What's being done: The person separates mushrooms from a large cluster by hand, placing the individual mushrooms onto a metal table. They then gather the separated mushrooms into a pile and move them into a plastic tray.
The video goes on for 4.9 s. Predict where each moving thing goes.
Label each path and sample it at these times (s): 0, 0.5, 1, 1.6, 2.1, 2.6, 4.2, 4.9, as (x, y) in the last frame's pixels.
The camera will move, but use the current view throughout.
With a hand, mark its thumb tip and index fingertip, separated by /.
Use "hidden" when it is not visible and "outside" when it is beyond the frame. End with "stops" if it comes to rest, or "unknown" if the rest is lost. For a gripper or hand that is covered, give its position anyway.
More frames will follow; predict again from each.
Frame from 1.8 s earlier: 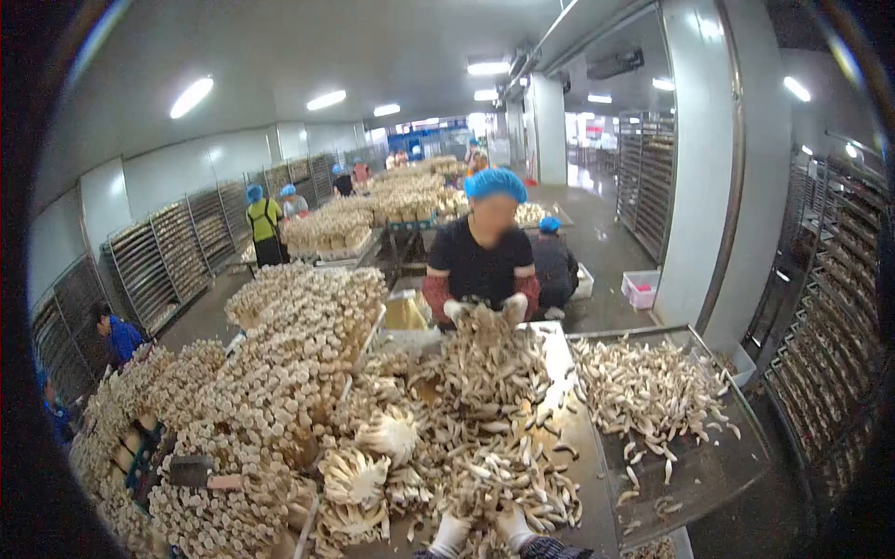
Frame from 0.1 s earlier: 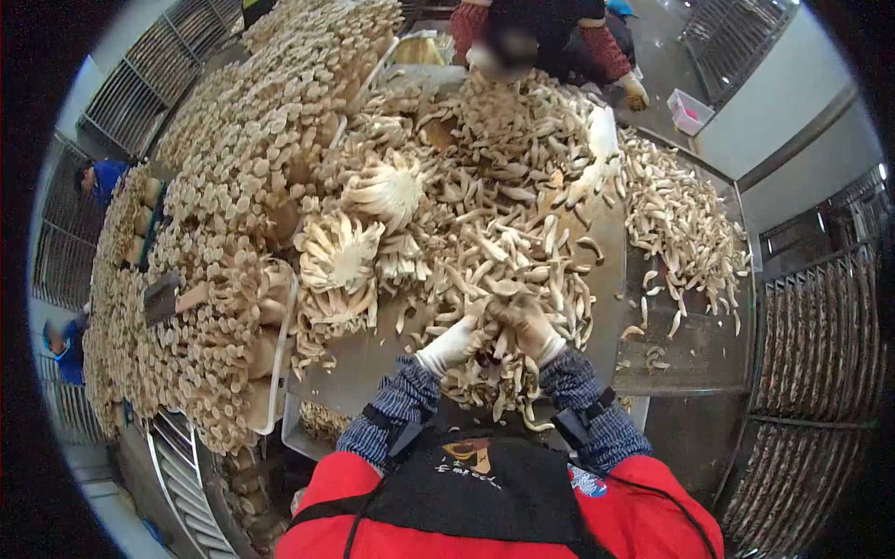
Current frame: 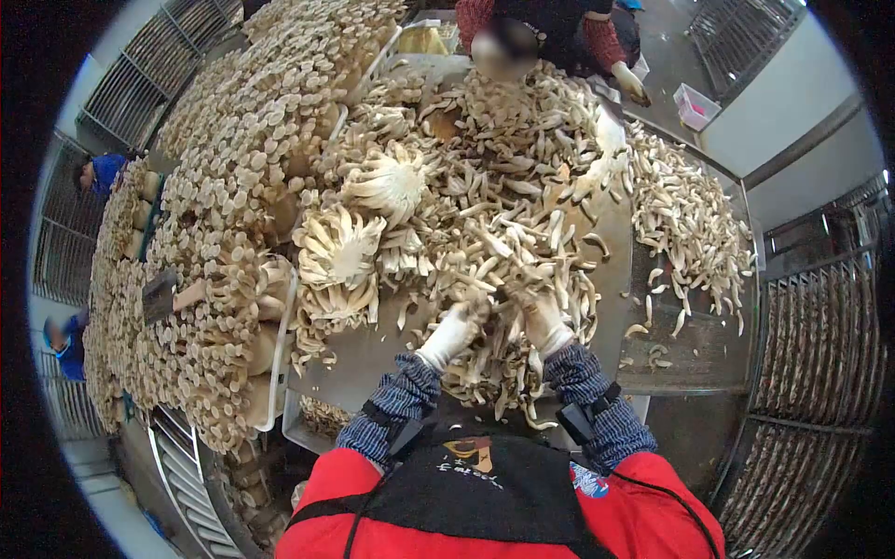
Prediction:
long-stemmed mushroom cluster: (404, 253) (398, 256) (412, 252) (448, 248) (429, 272) (520, 319) hidden hidden
large round-capped mushroom cluster: (338, 246) (338, 246) (338, 246) (338, 246) (338, 246) (338, 246) (405, 282) (394, 286)
splayed mushroom cluster: hidden hidden hidden hidden hidden hidden (447, 231) (456, 266)
left hand: (479, 317)/(483, 306) (398, 276)/(384, 256) (413, 247)/(388, 257) (434, 271)/(442, 259) (449, 302)/(445, 281) (531, 356)/(533, 330) (466, 302)/(453, 284) (440, 289)/(439, 281)
right hand: (511, 291)/(509, 281) (410, 240)/(420, 220) (427, 241)/(441, 241) (473, 259)/(478, 242) (620, 360)/(628, 348) (556, 368)/(561, 342) (509, 260)/(520, 235) (521, 264)/(528, 252)

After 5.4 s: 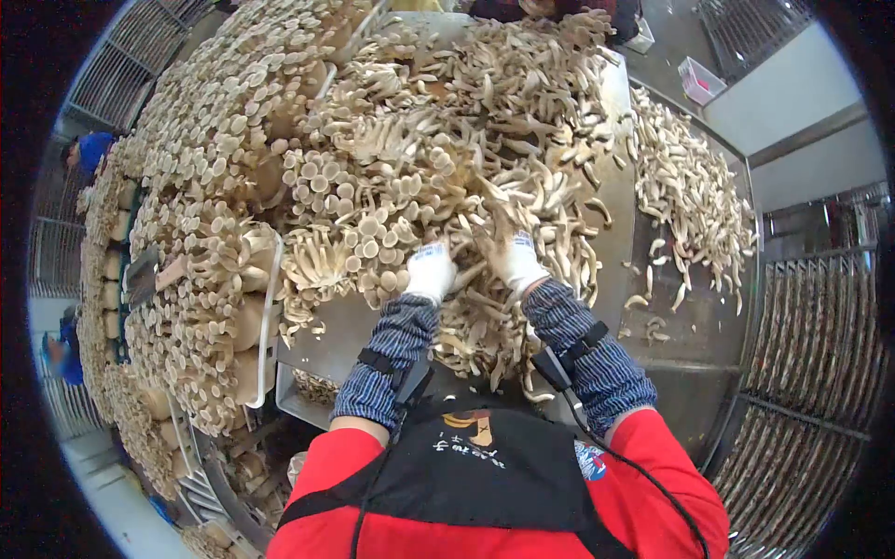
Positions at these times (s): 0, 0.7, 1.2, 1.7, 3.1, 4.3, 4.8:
splayed mushroom cluster: (461, 210) (439, 190) (496, 208) (495, 222) (459, 189) (418, 160) (450, 226)
left hand: (447, 264)/(444, 243) (436, 239)/(429, 230) (498, 255)/(494, 240) (475, 251)/(491, 232) (474, 221)/(460, 196) (433, 181)/(402, 174) (454, 231)/(455, 211)
right hand: (477, 231)/(492, 199) (452, 165)/(459, 149) (516, 258)/(520, 239) (541, 261)/(548, 227) (484, 234)/(485, 214) (445, 167)/(445, 161) (522, 234)/(521, 221)

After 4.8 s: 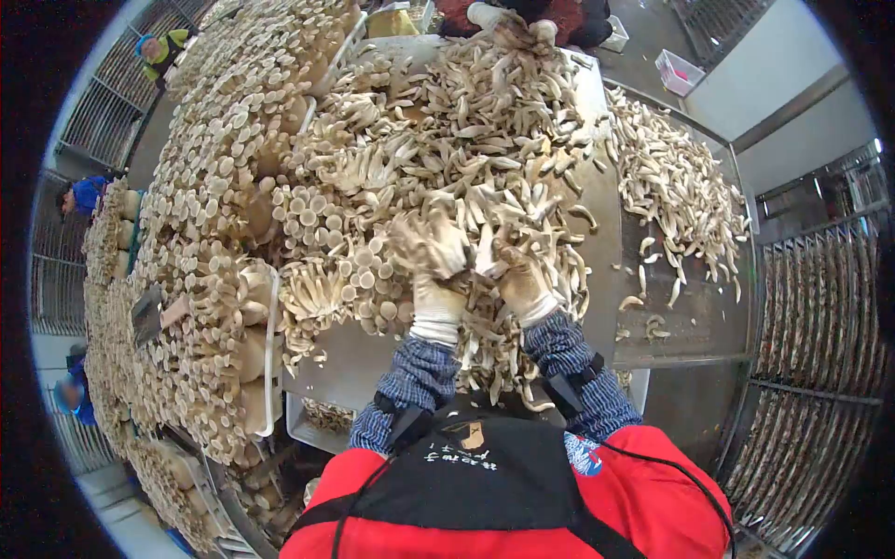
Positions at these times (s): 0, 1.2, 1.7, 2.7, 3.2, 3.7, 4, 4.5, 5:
splayed mushroom cluster: (434, 249) (474, 297) (464, 276) hidden hidden hidden hidden hidden hidden
thick-stemmed mushroom cluster: hidden (423, 209) (423, 209) (420, 209) (381, 209) (431, 277) (429, 308) (471, 288) (459, 272)
left hand: (435, 254)/(436, 234) (478, 304)/(475, 281) (475, 284)/(470, 268) (430, 214)/(442, 185) (368, 199)/(370, 182) (396, 268)/(427, 259) (393, 295)/(433, 281) (440, 286)/(472, 277) (454, 285)/(441, 260)
right hand: (502, 250)/(501, 237) (512, 301)/(508, 292) (496, 269)/(496, 262) (487, 175)/(479, 152) (498, 191)/(501, 173) (520, 233)/(515, 219) (525, 255)/(535, 228) (488, 310)/(490, 278) (480, 310)/(496, 274)

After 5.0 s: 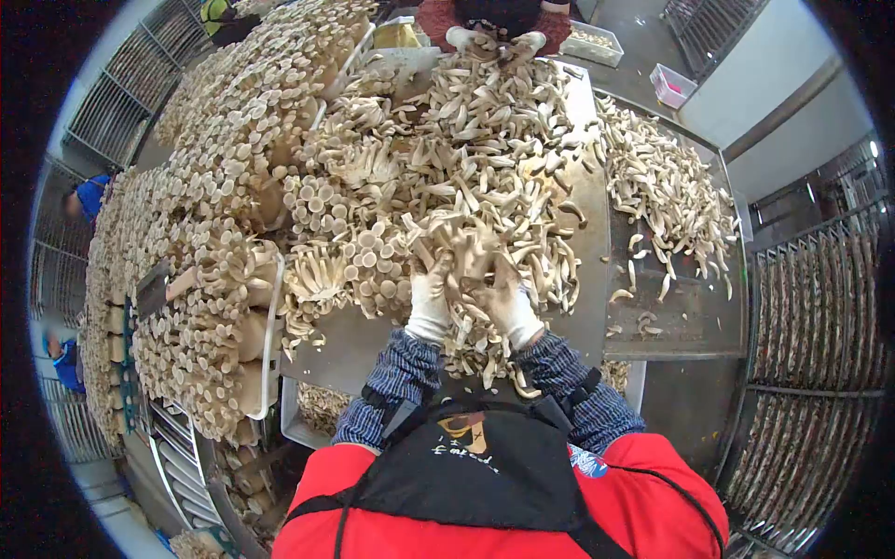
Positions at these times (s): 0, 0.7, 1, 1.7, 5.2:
pile of separated mushrooms: (506, 259) (506, 259) (506, 259) (506, 259) (497, 239)
left hand: (449, 256)/(438, 238) (472, 279)/(464, 253) (459, 288)/(455, 269) (458, 285)/(451, 261) (478, 286)/(457, 274)
right hand: (473, 283)/(488, 251) (484, 271)/(482, 255) (487, 278)/(489, 257) (474, 274)/(481, 250) (522, 302)/(539, 274)

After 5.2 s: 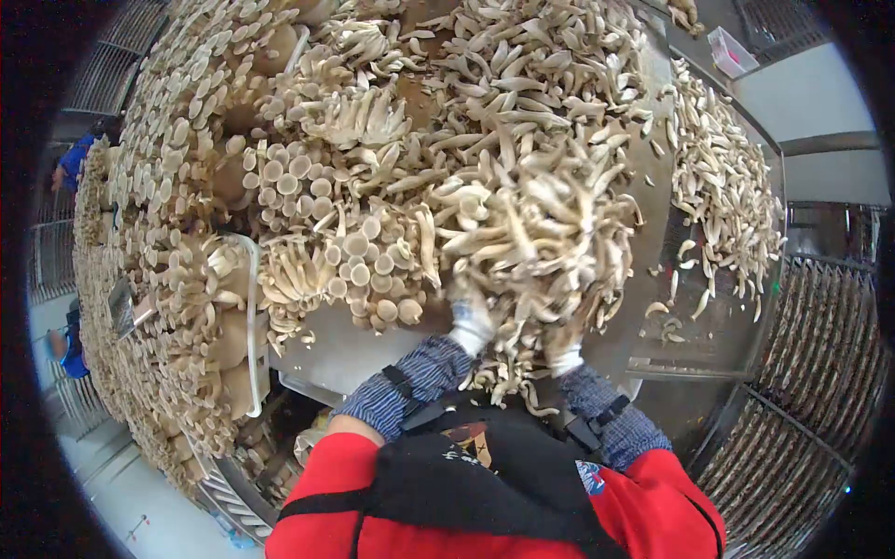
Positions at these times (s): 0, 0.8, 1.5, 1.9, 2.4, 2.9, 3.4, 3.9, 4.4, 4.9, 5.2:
pile of separated mushrooms: (531, 231) (555, 158) (555, 158) hidden hidden hidden hidden hidden hidden hidden hidden
flat mushroom cluster: (364, 117) (366, 115) (476, 315) (440, 295) hidden hidden hidden hidden hidden hidden hidden
small pale mushroom cluster: hidden hidden (373, 255) (373, 255) (442, 141) (628, 401) (601, 502) (580, 525) (599, 514) (591, 459) (606, 478)
left hand: (501, 294)/(475, 270) (402, 164)/(365, 144) (485, 304)/(485, 286) (439, 292)/(432, 276) (471, 168)/(446, 129) (480, 297)/(495, 247) (512, 361)/(486, 304) (470, 340)/(486, 331) (484, 350)/(497, 335) (471, 367)/(484, 353) (477, 394)/(490, 375)
right hand: (550, 318)/(577, 288) (520, 260)/(538, 235) (524, 319)/(524, 300) (553, 311)/(549, 301) (545, 321)/(568, 291) (521, 320)/(530, 273) (523, 354)/(536, 314) (508, 377)/(532, 342) (522, 377)/(539, 346) (550, 335)/(556, 314) (580, 352)/(582, 333)

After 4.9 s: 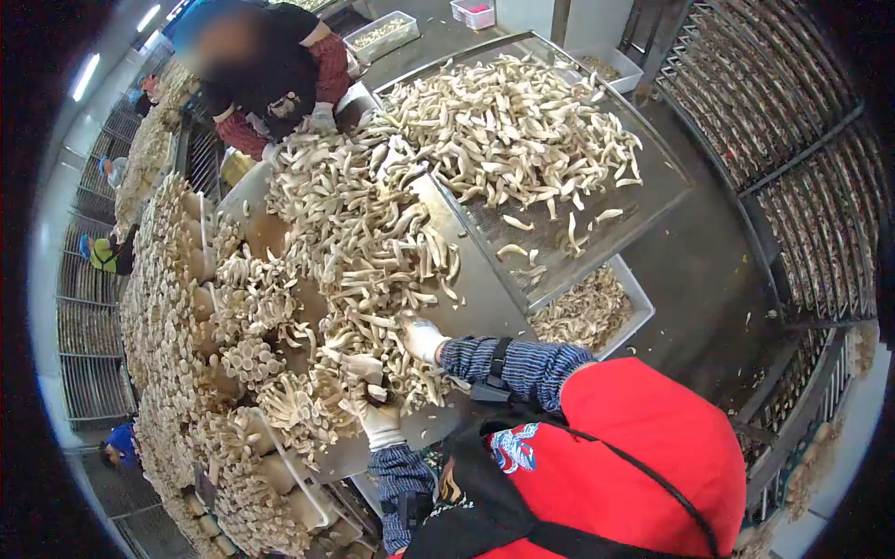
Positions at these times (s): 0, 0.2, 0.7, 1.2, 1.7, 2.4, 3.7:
small pale mushroom cluster: (364, 375) (368, 379) (383, 388) (364, 404) (321, 401) (297, 396) hidden
left hand: (351, 383)/(357, 372) (356, 393)/(361, 380) (367, 398)/(368, 389) (397, 380)/(391, 365) (358, 372)/(360, 363) (365, 370)/(350, 365) (320, 406)/(321, 393)
right hand: (400, 335)/(400, 320) (437, 328)/(433, 316) (562, 315)/(564, 314) (408, 372)/(395, 351) (397, 346)/(398, 340) (384, 349)/(379, 338) (350, 370)/(347, 359)

